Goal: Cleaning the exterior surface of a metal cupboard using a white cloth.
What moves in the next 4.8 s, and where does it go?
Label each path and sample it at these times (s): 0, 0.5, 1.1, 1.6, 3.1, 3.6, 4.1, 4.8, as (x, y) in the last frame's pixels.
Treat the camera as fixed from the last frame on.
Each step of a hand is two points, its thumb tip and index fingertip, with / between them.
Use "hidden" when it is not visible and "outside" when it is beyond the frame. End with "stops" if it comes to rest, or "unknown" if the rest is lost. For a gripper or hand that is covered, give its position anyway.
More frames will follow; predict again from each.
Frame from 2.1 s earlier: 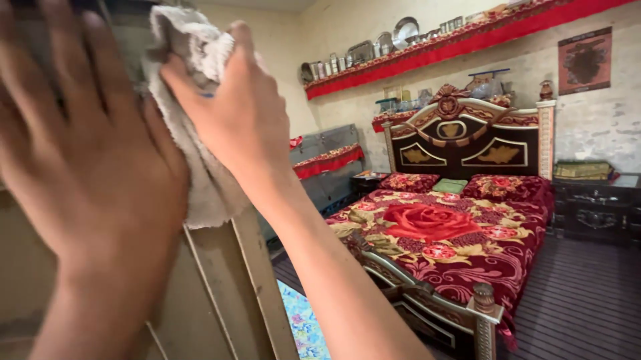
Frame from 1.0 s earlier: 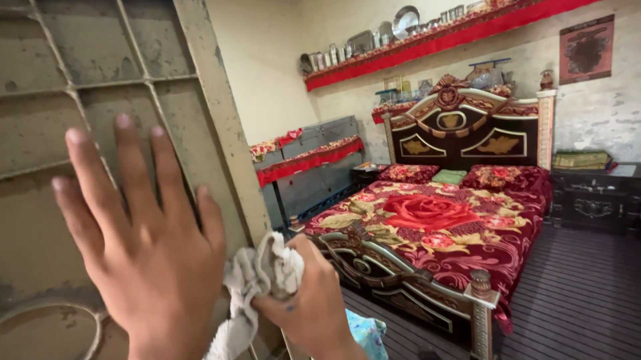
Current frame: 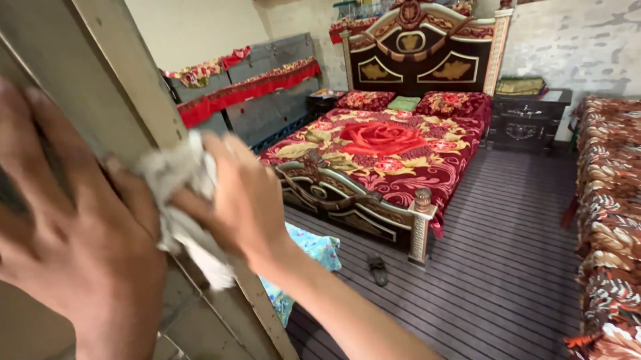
white cloth: (185, 190) (126, 128) (136, 156) (176, 203) (232, 283) (236, 293) outside (267, 343)
left hand: (97, 200)/(49, 147) (111, 199)/(42, 152) (102, 207)/(45, 164) (138, 235)/(96, 201) (188, 292)/(158, 257) (205, 314)/(186, 286) (243, 315)/(227, 289) (240, 359)/(227, 324)
right hand: (161, 190)/(197, 144) (109, 103)/(171, 56) (138, 158)/(194, 127) (173, 206)/(215, 173) (234, 276)/(251, 253) (240, 290)/(257, 270) outside/(293, 341) (261, 352)/(266, 316)

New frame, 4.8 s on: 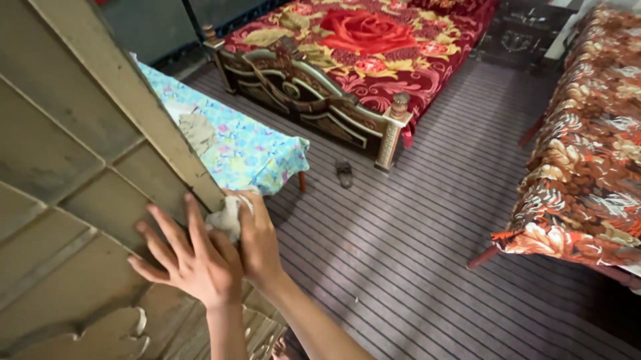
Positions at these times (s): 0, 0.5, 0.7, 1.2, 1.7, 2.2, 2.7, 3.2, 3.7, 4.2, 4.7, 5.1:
white cloth: (229, 216) (265, 244) (261, 241) (219, 225) (193, 167) (196, 185) (206, 203) (219, 218) (241, 229) (258, 253) (259, 254) (219, 205)
left hand: (204, 230)/(187, 198) (236, 246)/(215, 220) (242, 251)/(221, 228) (218, 246)/(209, 216) (198, 214)/(169, 183) (209, 232)/(178, 201) (218, 241)/(188, 219) (224, 248)/(202, 233) (235, 255)/(208, 236) (235, 265)/(218, 228) (236, 265)/(220, 229) (236, 257)/(199, 237)
right hand: (224, 224)/(228, 193) (259, 255)/(267, 234) (262, 255)/(267, 235) (227, 227)/(232, 177) (192, 174)/(203, 125) (192, 197)/(206, 141) (200, 216)/(212, 160) (217, 223)/(224, 180) (239, 233)/(240, 195) (253, 261)/(257, 219) (254, 263)/(257, 222) (226, 213)/(223, 156)

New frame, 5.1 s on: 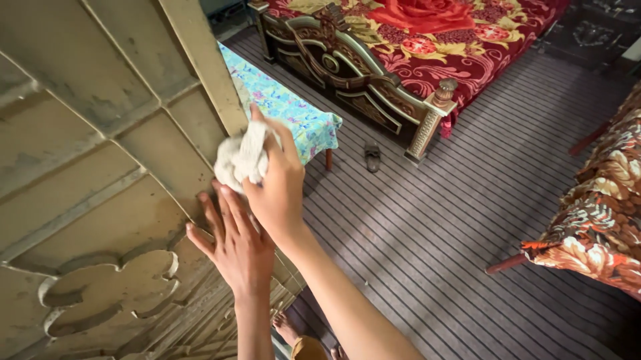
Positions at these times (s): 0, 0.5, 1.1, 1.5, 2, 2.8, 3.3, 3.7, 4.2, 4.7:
white cloth: (243, 157) (207, 139) (242, 197) (279, 221) (277, 187) outside hidden hidden hidden hidden
left hand: (254, 213)/(222, 188) (249, 218)/(237, 211) (251, 212)/(226, 183) (250, 215)/(226, 175) (251, 199)/(247, 176) outside outside unknown
right hand: (249, 167)/(251, 108) (219, 135)/(229, 79) (245, 193)/(258, 147) (272, 214)/(276, 186) (276, 179)/(282, 161) outside unknown

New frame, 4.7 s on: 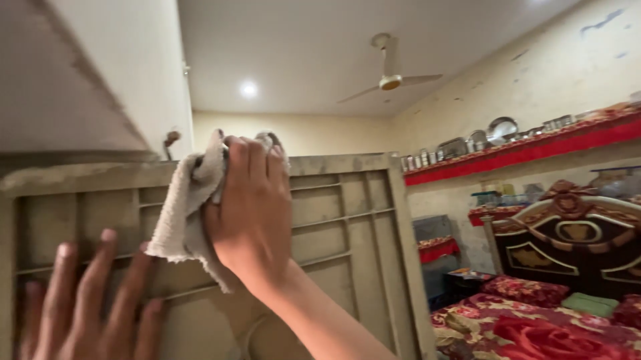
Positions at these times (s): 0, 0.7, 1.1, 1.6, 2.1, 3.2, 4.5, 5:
white cloth: (198, 205) outside outside outside outside outside outside outside
left hand: (153, 299)/(140, 252) outside/(102, 359) outside outside outside outside outside outside
right hand: (210, 191)/(229, 138) outside outside outside outside outside unknown

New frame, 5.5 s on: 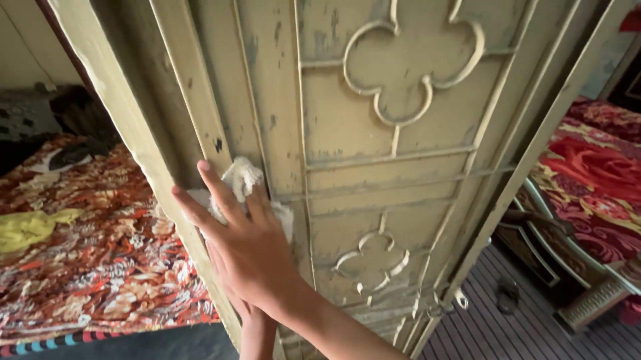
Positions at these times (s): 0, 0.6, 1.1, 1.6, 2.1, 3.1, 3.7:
white cloth: (240, 190) (217, 12) outside outside outside outside outside
left hand: (253, 247)/(224, 227) (261, 148)/(213, 103) outside outside outside outside outside
right hand: (209, 233)/(175, 191) (178, 91)/(124, 6) outside outside outside outside outside

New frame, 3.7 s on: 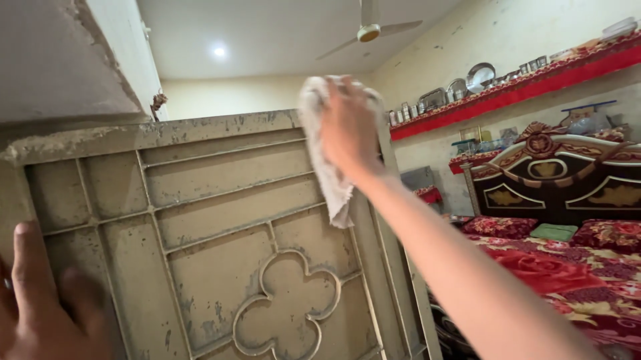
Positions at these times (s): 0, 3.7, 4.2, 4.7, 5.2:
white cloth: (329, 135) (428, 252) (446, 347) outside outside
right hand: (319, 101)/(323, 80) (421, 232)/(438, 210) (442, 308)/(454, 293) (464, 338)/(473, 327) (470, 358)/(473, 340)

